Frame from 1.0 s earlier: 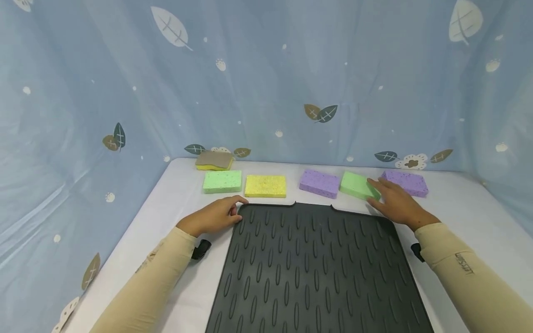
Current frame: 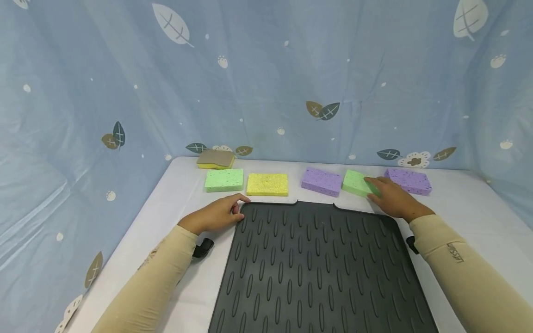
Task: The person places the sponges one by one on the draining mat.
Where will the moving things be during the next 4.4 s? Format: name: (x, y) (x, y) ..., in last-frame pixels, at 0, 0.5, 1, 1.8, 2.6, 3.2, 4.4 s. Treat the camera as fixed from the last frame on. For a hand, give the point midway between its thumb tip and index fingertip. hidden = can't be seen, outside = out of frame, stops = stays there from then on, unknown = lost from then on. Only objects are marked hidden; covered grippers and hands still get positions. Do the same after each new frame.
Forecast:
green sponge: (363, 184) (364, 186) (371, 191) (370, 210) (369, 221) stops
right hand: (368, 188) (370, 191) (374, 195) (375, 215) (374, 226) (373, 228) (377, 218)

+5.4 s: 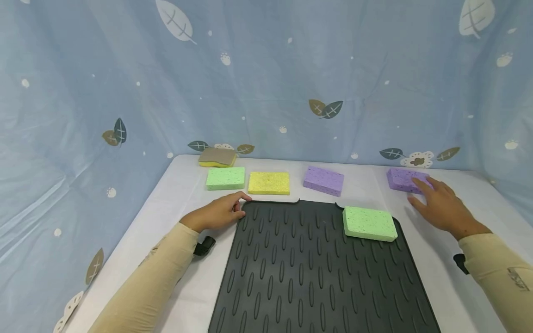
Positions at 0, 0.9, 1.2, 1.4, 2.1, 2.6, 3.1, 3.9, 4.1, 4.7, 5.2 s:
purple sponge: (410, 180) (409, 181) (408, 180) (408, 181) (406, 181) (407, 183) (409, 184) (404, 199) (400, 209) (390, 232) (382, 245)
right hand: (413, 189) (407, 181) (407, 180) (406, 180) (410, 184) (410, 186) (410, 185) (404, 200) (401, 212) (390, 236) (381, 250)

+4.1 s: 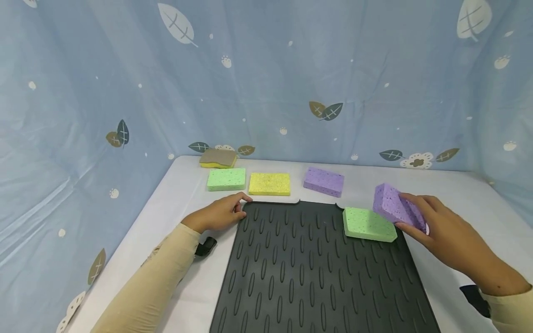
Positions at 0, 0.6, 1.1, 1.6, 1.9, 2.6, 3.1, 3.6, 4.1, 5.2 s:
purple sponge: (400, 209) (390, 231) (383, 244) (378, 251) (378, 257) (377, 260) stops
right hand: (401, 212) (390, 236) (381, 249) (376, 257) (376, 262) (375, 267) (374, 268) (374, 268) (372, 269) (369, 255)

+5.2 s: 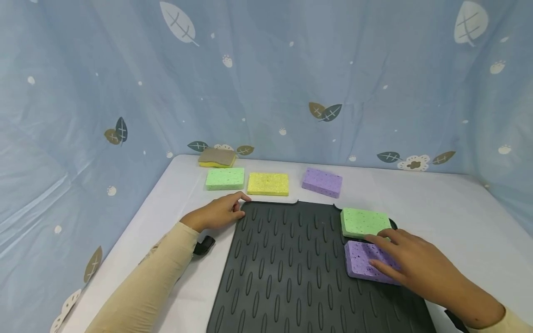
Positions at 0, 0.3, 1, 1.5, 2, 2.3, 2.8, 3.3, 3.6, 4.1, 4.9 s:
right hand: (367, 255) (366, 247) (356, 218) (346, 203) (341, 189) (341, 185) (335, 186) (332, 189) stops

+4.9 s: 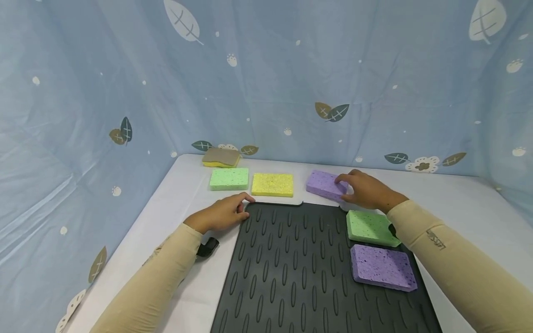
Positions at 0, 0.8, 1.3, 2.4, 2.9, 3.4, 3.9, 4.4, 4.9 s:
purple sponge: (327, 186) (328, 189) (325, 204) (322, 218) stops
right hand: (338, 193) (344, 197) (341, 211) (338, 225) (337, 229) (337, 231) (338, 231) (335, 224) (322, 206)

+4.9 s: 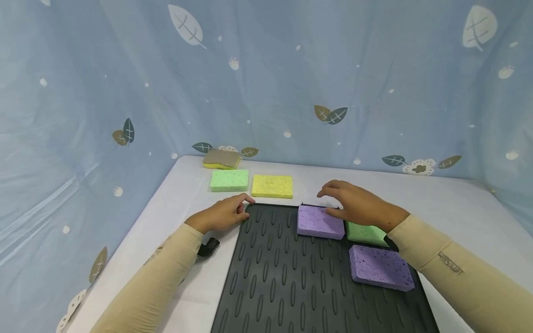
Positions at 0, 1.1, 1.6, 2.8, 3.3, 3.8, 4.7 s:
yellow sponge: (272, 186) (272, 186) (272, 186) (272, 186) (275, 186) (282, 180) (296, 182)
right hand: (322, 207) (294, 186) (286, 187) (281, 193) (286, 192) (293, 185) (311, 193)

